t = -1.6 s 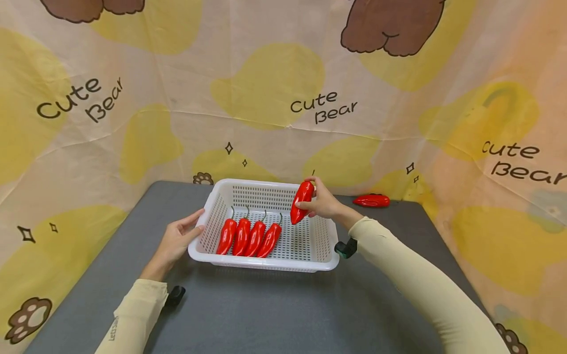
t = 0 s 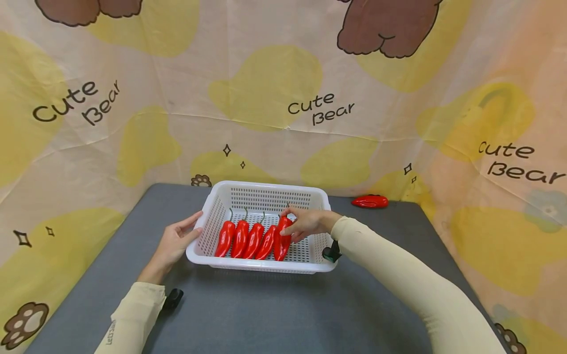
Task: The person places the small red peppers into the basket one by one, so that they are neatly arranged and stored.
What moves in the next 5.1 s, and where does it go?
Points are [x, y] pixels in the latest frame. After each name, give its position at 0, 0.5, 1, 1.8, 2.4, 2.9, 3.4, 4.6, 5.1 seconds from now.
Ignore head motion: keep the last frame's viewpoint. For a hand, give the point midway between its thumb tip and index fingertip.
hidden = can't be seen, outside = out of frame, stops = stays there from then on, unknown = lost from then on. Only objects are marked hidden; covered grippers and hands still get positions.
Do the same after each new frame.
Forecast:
right hand: [277, 225] [275, 233] [274, 234] [277, 226] [279, 219] [286, 210] [293, 201] [316, 185] [326, 182]

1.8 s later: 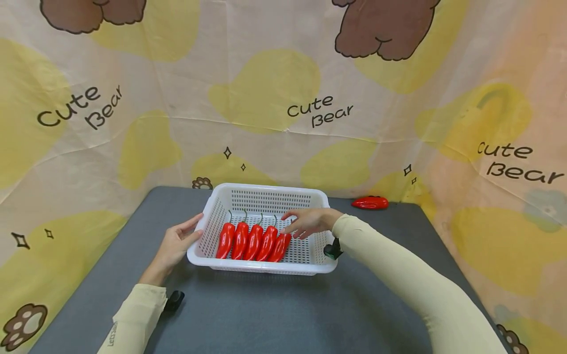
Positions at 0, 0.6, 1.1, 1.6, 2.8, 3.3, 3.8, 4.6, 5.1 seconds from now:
right hand: [277, 227] [279, 221] [285, 212] [292, 202] [315, 186] [326, 183] [334, 185] [346, 192] [355, 196]

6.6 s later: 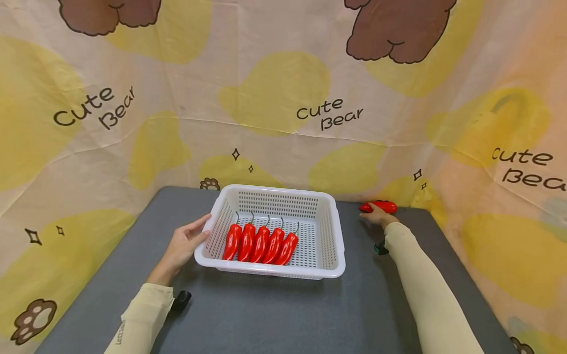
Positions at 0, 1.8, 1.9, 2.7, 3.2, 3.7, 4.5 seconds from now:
small red pepper: [379, 206] [389, 215] [389, 215] [392, 217] [396, 211] [397, 209] [396, 215]
right hand: [363, 209] [383, 217] [382, 217] [388, 216] [393, 213] [397, 213] [399, 204]

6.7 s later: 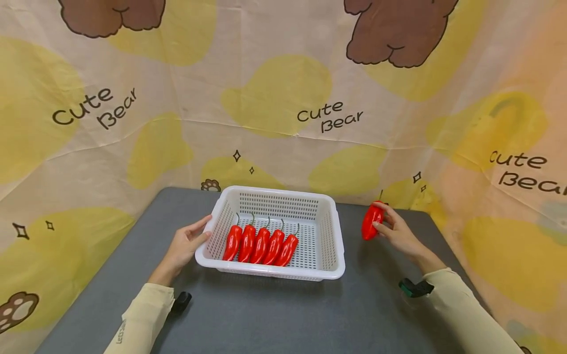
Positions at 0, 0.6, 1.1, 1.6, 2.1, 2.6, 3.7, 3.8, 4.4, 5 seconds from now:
small red pepper: [372, 221] [356, 219] [345, 220] [338, 222] [328, 225] [313, 233] [300, 247] stops
right hand: [370, 214] [354, 212] [342, 214] [334, 215] [324, 218] [309, 226] [295, 243] stops

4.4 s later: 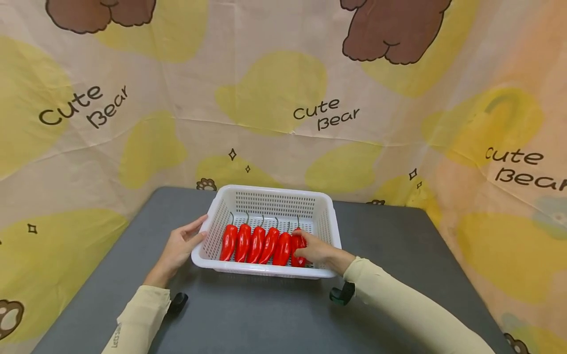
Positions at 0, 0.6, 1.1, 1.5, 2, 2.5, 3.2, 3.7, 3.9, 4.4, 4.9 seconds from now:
right hand: [288, 245] [289, 241] [288, 242] [287, 244] [289, 241] [293, 235] [296, 227] [300, 222] [302, 217] [311, 209] [314, 208]

